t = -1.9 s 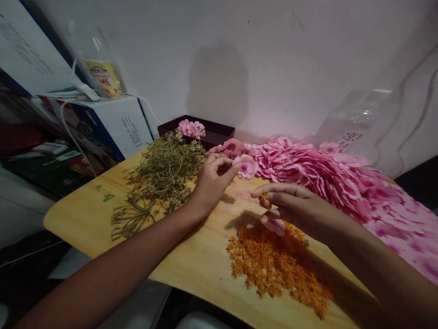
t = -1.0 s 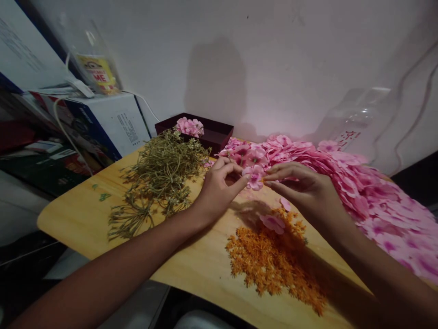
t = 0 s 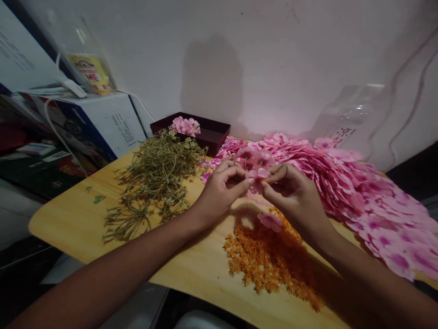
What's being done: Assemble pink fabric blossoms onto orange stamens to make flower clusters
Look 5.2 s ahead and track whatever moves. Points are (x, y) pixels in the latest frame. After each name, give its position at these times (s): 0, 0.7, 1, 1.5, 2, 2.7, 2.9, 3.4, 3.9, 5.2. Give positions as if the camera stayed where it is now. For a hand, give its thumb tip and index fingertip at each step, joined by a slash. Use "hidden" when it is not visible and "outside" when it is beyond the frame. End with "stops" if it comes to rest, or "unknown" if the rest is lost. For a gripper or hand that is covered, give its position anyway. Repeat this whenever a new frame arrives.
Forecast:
pink flower cluster: (253, 161) (255, 162) (255, 164) (254, 162) (248, 163) (252, 168) (260, 184) (253, 211) (244, 210) (244, 160)
layered pink fabric blossom: (257, 179) (260, 182) (262, 185) (260, 186) (261, 183) (272, 170) (276, 170) (272, 176) (266, 180) (231, 152)
orange plastic stamen: (260, 182) (262, 184) (260, 182) (256, 179) (253, 176) hidden hidden hidden hidden hidden
left hand: (252, 179)/(254, 186) (256, 183)/(256, 188) (257, 187)/(257, 190) (255, 184)/(257, 183) (253, 185)/(252, 186) (246, 174)/(240, 153) (248, 177)/(253, 168) (254, 184)/(259, 181) (254, 186)/(261, 183) (231, 161)/(235, 160)
right hand: (259, 185)/(269, 186) (262, 187)/(271, 177) (263, 191)/(266, 173) (266, 190)/(271, 172) (257, 197)/(262, 172) (272, 176)/(282, 169) (273, 175)/(282, 168) (273, 180)/(288, 171) (268, 184)/(278, 179) (243, 206)/(236, 196)

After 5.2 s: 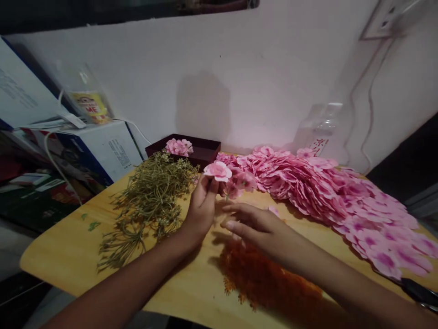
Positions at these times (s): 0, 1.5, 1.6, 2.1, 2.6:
pink flower cluster: (230, 177) (248, 209) (247, 207) (234, 191) (197, 144)
left hand: (218, 179)/(222, 177) (252, 234)/(247, 215) (252, 236)/(247, 212) (230, 198)/(228, 192) (195, 152)/(192, 152)
right hand: (229, 220)/(224, 211) (252, 206)/(250, 189) (254, 205)/(251, 189) (262, 190)/(257, 182) (308, 155)/(306, 151)

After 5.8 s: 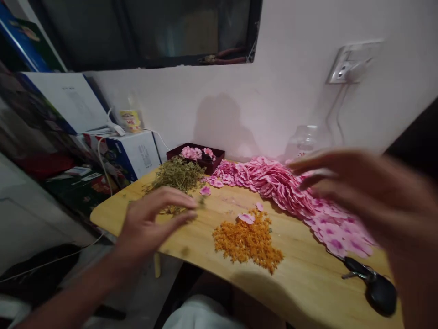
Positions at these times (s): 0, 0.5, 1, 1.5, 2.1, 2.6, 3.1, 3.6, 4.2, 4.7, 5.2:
light pink fabric blossom: (246, 218) (246, 218) (246, 215) (235, 200) (241, 220) (224, 189) (229, 196) (230, 195) (231, 195) (225, 185) (226, 186)
small dark pink fabric blossom: (205, 191) (205, 191) (205, 191) (205, 191) (203, 190) (235, 172) (228, 193) (229, 193) (229, 193) (224, 185) (225, 186)
green branched plastic stem: hidden (305, 256) (279, 230) stops
left hand: (192, 216)/(192, 211) (244, 228)/(249, 223) (238, 212)/(239, 214) (232, 200)/(226, 207) (234, 228)/(227, 236) (219, 192)/(212, 200) (225, 196)/(219, 201) (227, 193)/(219, 192) (229, 194)/(219, 192) (223, 188)/(215, 185) (223, 188)/(215, 187)
right hand: (290, 217)/(275, 175) (308, 267)/(296, 254) (309, 253)/(295, 240) (267, 208)/(266, 207) (204, 190)/(211, 192) (239, 174)/(237, 174) (233, 194)/(236, 193) (232, 192)/(236, 191) (233, 194)/(237, 190) (237, 205)/(236, 206) (242, 212)/(243, 214)

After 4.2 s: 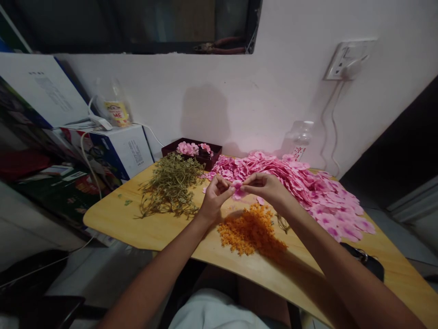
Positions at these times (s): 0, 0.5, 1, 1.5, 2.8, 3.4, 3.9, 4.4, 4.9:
light pink fabric blossom: (237, 190) (230, 180) (230, 181) (236, 187) (264, 256) (283, 281) (297, 228) (291, 227) (325, 226)
small dark pink fabric blossom: (237, 188) (230, 181) (230, 181) (236, 186) (265, 253) (288, 278) (301, 228) (293, 227) (329, 227)
green branched plastic stem: (283, 223) (283, 223) (283, 223) (283, 223) (283, 223) (283, 223) (283, 223) (283, 223) (293, 228)
left hand: (235, 189)/(225, 188) (228, 184)/(219, 181) (228, 184)/(219, 183) (234, 188)/(226, 187) (261, 267)/(254, 261) (268, 286)/(277, 288) (269, 279)/(275, 285) (273, 256)/(275, 259) (294, 223)/(294, 218)
right hand: (240, 189)/(243, 186) (241, 200)/(240, 201) (245, 206)/(246, 208) (240, 183)/(239, 184) (263, 257)/(271, 242) (277, 309)/(282, 269) (297, 230)/(303, 229) (292, 229)/(303, 228) (322, 218)/(341, 223)

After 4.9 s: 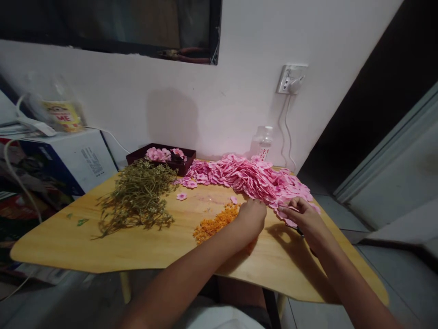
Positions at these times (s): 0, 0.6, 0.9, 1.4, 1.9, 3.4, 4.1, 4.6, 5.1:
light pink fabric blossom: (284, 214) (286, 216) (278, 221) (276, 223) (272, 224) (255, 228) (165, 205) (140, 204) (149, 206)
small dark pink fabric blossom: (284, 214) (286, 214) (278, 219) (276, 220) (272, 222) (255, 227) (165, 205) (140, 204) (149, 206)
green branched plastic stem: (261, 219) (270, 224) (260, 236) (266, 242) (261, 240) (259, 250) (169, 216) (156, 217) (160, 217)
left hand: (263, 215)/(263, 211) (264, 220)/(265, 221) (260, 228)/(260, 233) (260, 230)/(263, 234) (257, 230)/(258, 235) (244, 252)/(257, 238) (163, 217)/(157, 217) (147, 216)/(146, 212) (155, 215)/(154, 212)
right hand: (281, 207)/(295, 209) (284, 214)/(303, 219) (279, 223)/(300, 229) (278, 224)/(300, 232) (274, 227)/(296, 234) (254, 234)/(272, 232) (197, 190)/(197, 188) (193, 189)/(198, 190) unknown

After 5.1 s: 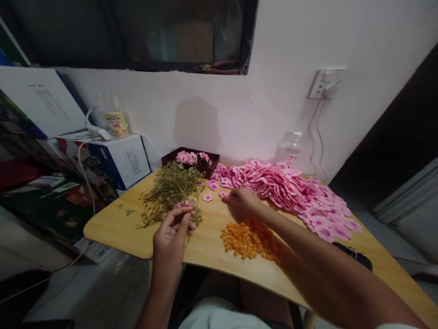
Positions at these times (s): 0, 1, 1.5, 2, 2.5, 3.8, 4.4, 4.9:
light pink fabric blossom: (188, 204) (212, 217) (214, 217) (207, 215) (217, 223) (218, 221) hidden hidden
green branched plastic stem: (195, 215) (221, 240) (216, 241) (210, 243) hidden (216, 218) (209, 224) (219, 223)
small pink fabric blossom: hidden (226, 221) (222, 225) (218, 223) (232, 233) (235, 232) (234, 240) (237, 231)
light pink fabric blossom: hidden hidden hidden (275, 199) (266, 216) (236, 236) (235, 242) (236, 233)
left hand: (193, 213)/(191, 210) (225, 224)/(224, 231) (223, 226)/(220, 234) (217, 224)/(217, 222) (226, 231)/(222, 240) (227, 228)/(223, 235) (220, 224)/(218, 229) (230, 232)/(229, 233)

